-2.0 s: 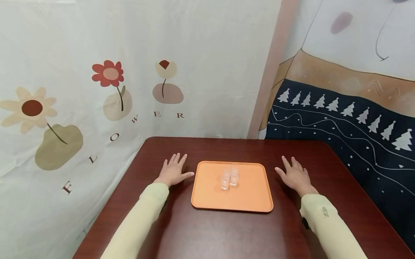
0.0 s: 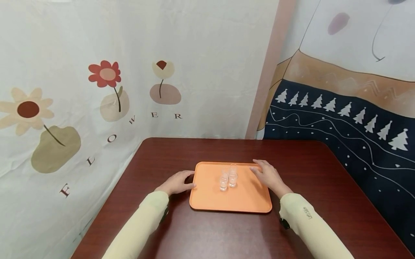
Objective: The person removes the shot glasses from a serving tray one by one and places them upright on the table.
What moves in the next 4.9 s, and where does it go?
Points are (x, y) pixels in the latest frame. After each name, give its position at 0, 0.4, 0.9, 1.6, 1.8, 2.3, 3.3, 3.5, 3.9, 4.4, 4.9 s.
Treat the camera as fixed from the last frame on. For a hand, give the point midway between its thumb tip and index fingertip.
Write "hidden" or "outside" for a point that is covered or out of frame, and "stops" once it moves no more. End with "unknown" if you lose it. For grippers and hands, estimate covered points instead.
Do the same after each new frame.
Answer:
clear shot glass: (233, 173) (233, 173) (233, 173) (233, 173) (234, 172) (236, 170) (259, 163) (267, 161) (282, 161) (281, 164) (277, 166)
right hand: (247, 164) (242, 165) (237, 168) (231, 168) (230, 169) (230, 170) (254, 161) (262, 160) (278, 160) (278, 164) (274, 166)

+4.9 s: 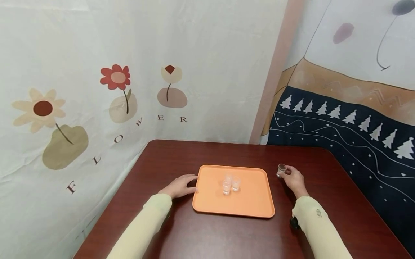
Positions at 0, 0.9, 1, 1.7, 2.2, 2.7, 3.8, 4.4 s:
right hand: (278, 171) (283, 165) (284, 164) (272, 159) (254, 167) (241, 177) (230, 183) (231, 181)

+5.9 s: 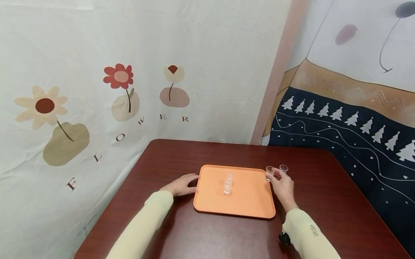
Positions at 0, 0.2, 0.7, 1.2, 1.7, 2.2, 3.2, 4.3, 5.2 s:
clear shot glass: (270, 173) (275, 174) (282, 179) stops
right hand: (264, 172) (271, 173) (279, 177) (278, 180) (279, 176) (279, 166) (245, 173) (222, 186) (228, 184)

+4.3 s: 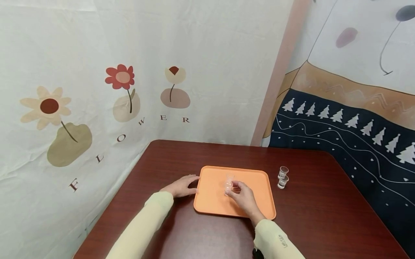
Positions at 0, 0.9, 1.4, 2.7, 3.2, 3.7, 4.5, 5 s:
clear shot glass: (228, 189) (235, 187) (251, 181) (284, 184) (286, 189) stops
right hand: (223, 188) (229, 186) (245, 180) (281, 183) (282, 188) (281, 189) (279, 171) (262, 171)

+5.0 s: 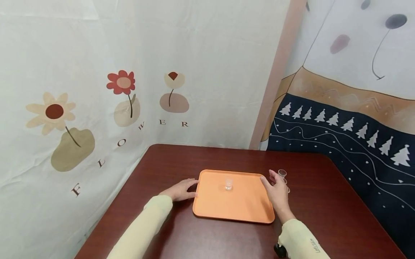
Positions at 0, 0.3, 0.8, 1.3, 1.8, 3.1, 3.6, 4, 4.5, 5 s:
clear shot glass: (229, 185) (229, 185) (229, 185) (229, 185) (230, 184) (258, 188) (264, 192) (276, 196) (286, 203) (289, 204)
right hand: (260, 174) (249, 175) (234, 178) (225, 180) (223, 181) (250, 186) (258, 190) (269, 195) (279, 201) (284, 202)

